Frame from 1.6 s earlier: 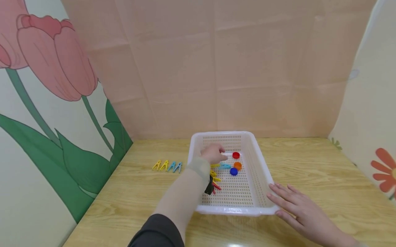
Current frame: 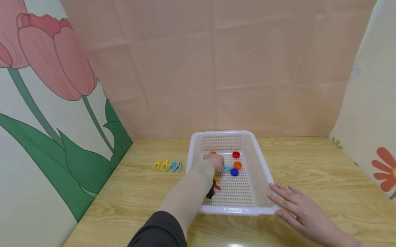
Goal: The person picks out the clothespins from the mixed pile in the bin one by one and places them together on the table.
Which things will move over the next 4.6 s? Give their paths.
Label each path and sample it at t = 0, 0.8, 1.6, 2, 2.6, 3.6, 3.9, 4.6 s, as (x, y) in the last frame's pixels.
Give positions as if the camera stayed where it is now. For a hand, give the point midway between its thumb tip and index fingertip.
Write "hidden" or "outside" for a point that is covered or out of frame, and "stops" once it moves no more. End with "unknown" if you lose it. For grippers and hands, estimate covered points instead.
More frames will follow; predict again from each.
light blue clothespin: (227, 168) (228, 167) (229, 166) (230, 163) (231, 155) (214, 137) (200, 135) (169, 138)
left hand: (230, 171) (230, 170) (233, 168) (235, 163) (234, 156) (217, 139) (203, 137) (175, 141)

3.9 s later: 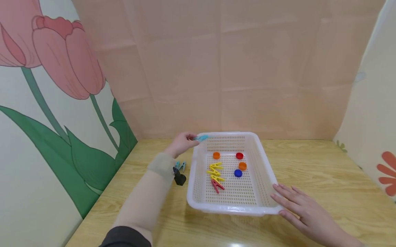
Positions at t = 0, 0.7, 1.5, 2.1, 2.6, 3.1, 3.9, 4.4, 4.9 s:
light blue clothespin: (202, 138) (172, 140) (156, 154) (155, 161) stops
left hand: (206, 140) (178, 143) (161, 157) (159, 165) (159, 166) (159, 165) (161, 154) (172, 147) (188, 137)

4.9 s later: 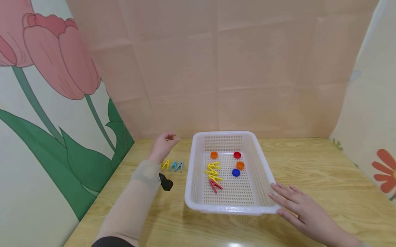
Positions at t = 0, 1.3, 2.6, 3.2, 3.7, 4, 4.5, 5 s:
yellow clothespin: (212, 172) (212, 172) (212, 172) (216, 169) (220, 160) (222, 158) (225, 159) (229, 152)
left hand: (185, 137) (229, 140) (218, 168) (219, 167) (225, 163) (229, 159) (231, 160) (233, 153)

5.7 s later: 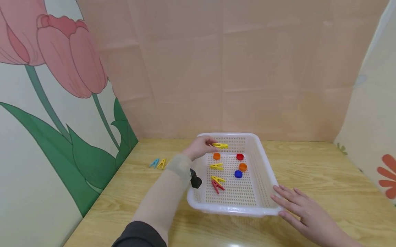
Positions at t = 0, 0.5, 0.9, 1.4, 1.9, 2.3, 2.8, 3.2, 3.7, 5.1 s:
yellow clothespin: (220, 145) (213, 141) (201, 141) (186, 143) (175, 150) (172, 163) (173, 173) (174, 177) stops
left hand: (226, 147) (217, 143) (206, 143) (191, 145) (181, 153) (178, 165) (180, 175) (183, 180) (185, 182) (192, 145)

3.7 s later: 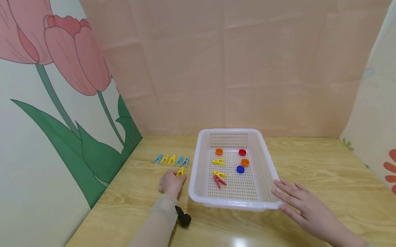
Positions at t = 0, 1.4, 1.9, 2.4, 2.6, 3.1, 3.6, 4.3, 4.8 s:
left hand: (189, 176) (195, 139) (217, 130) (233, 133) (234, 136) (233, 150) (233, 164) (235, 171) (234, 169)

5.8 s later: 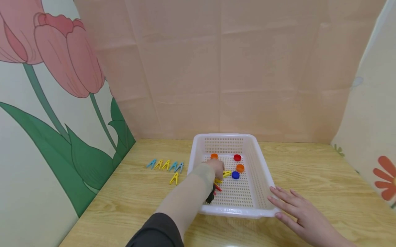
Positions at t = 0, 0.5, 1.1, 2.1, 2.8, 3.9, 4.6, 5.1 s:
yellow clothespin: (226, 174) (227, 172) (229, 167) (236, 155) (232, 149) (197, 139) (176, 150) (171, 163)
left hand: (229, 177) (228, 176) (232, 167) (240, 156) (235, 151) (201, 143) (180, 153) (175, 166)

